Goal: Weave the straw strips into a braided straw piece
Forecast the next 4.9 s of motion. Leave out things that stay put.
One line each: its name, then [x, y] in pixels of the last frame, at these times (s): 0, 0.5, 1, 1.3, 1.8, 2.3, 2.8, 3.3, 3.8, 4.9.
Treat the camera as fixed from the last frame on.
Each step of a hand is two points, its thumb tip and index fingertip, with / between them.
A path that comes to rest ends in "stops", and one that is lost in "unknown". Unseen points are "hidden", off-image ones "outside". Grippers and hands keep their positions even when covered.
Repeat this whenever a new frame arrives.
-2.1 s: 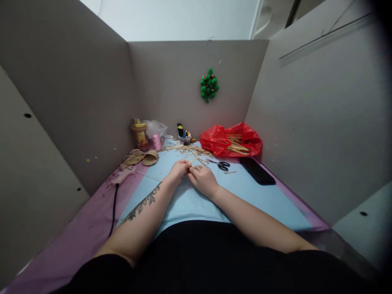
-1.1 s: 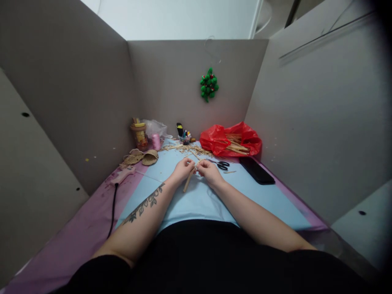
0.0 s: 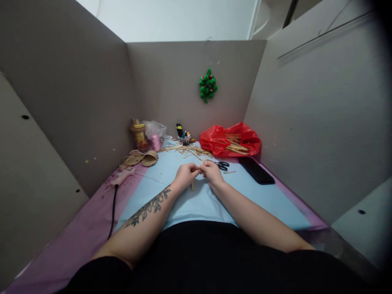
braided straw piece: [197, 171] [202, 171] [197, 169] [197, 168] [195, 169] [193, 164] [190, 165] [192, 164] [204, 166] [222, 156]
left hand: [200, 171]/[200, 172] [204, 175]/[205, 177] [199, 167]/[200, 166] [197, 171]/[197, 172] [200, 168]/[197, 171] [196, 166]/[194, 169] [193, 164]/[193, 168] [191, 164]/[192, 168] [199, 177]/[199, 180] [201, 179]/[201, 183]
right hand: [200, 166]/[201, 168] [203, 165]/[205, 169] [199, 164]/[200, 166] [198, 168]/[199, 169] [196, 167]/[199, 166] [199, 163]/[201, 165] [198, 165]/[200, 167] [202, 163]/[204, 160] [204, 159]/[204, 161] [226, 147]/[226, 149]

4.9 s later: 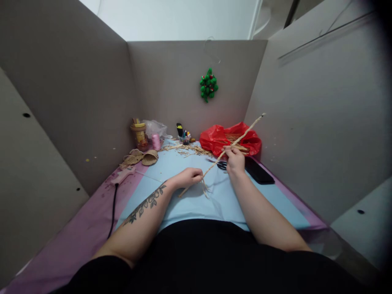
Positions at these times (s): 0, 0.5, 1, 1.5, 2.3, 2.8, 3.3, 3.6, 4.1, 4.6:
braided straw piece: [222, 155] [210, 162] [185, 168] [185, 165] [187, 165] [188, 165] [188, 165] [188, 165] [186, 161] [188, 158]
left hand: [201, 179]/[200, 183] [207, 188]/[201, 190] [190, 163]/[189, 167] [187, 161]/[187, 165] [189, 161]/[189, 166] [190, 162]/[190, 166] [191, 162]/[190, 166] [190, 162]/[190, 166] [188, 159]/[188, 165] [190, 159]/[190, 166]
right hand: [226, 146]/[226, 148] [208, 152]/[210, 158] [194, 150]/[191, 153] [240, 145]/[237, 144] [241, 146]/[240, 145] unknown

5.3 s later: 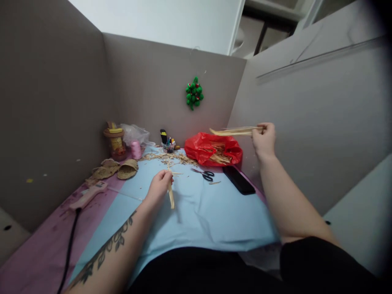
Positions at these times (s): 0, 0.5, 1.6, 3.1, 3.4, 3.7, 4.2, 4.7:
braided straw piece: [170, 176] [172, 178] [172, 184] [155, 176] [162, 180] [166, 185] [169, 183] [170, 176]
wide pale straw strip: [236, 131] [191, 202] [187, 199] [176, 171] [185, 179] [186, 192] [187, 195] [187, 177]
left hand: [172, 173]/[172, 179] [176, 176]/[176, 176] [176, 179]/[175, 182] [157, 167]/[156, 169] [166, 172]/[165, 173] [173, 177]/[172, 180] [173, 183]/[173, 185] [172, 179]/[170, 181]
right hand: [252, 132]/[253, 126] [186, 178]/[186, 170] [189, 179]/[192, 177] [220, 160]/[221, 161] [193, 178]/[188, 169] [189, 197]/[187, 193] [190, 201]/[187, 196] [188, 185]/[190, 178]

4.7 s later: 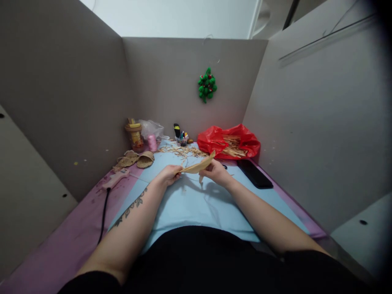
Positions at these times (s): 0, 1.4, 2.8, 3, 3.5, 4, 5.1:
braided straw piece: [183, 166] [178, 167] [188, 173] [189, 173] [190, 175] stops
wide pale straw strip: [198, 167] [202, 158] [218, 172] [219, 172] [213, 177] [211, 184] [210, 185]
left hand: [184, 169]/[183, 170] [179, 159]/[179, 161] [193, 165]/[193, 168] [193, 167]/[193, 170] [195, 170]/[192, 175] stops
right hand: [199, 173]/[201, 167] [203, 169]/[203, 171] [192, 170]/[197, 170] [190, 172]/[195, 170] [205, 161]/[209, 163] [197, 168]/[200, 170] [196, 174]/[197, 173]

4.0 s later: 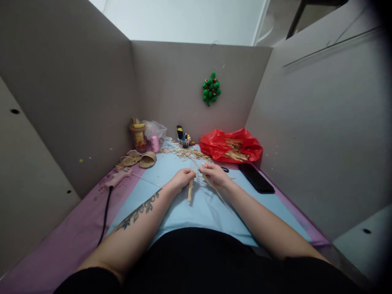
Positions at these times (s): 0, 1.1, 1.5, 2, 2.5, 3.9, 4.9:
wide pale straw strip: [213, 186] [212, 187] [213, 188] [213, 188] [214, 188] [208, 183] [227, 179]

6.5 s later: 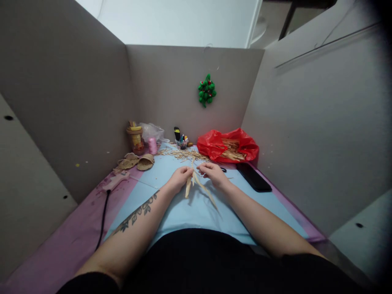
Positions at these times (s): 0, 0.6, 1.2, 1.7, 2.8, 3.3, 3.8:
wide pale straw strip: [205, 190] [205, 191] [224, 179] [209, 189] [206, 179] [218, 175] [212, 174]
right hand: [200, 168]/[197, 169] [198, 170]/[201, 173] [193, 174]/[196, 172] [196, 173]/[197, 173] [196, 171]/[200, 175] [194, 175]/[198, 179] [196, 175]/[196, 176]

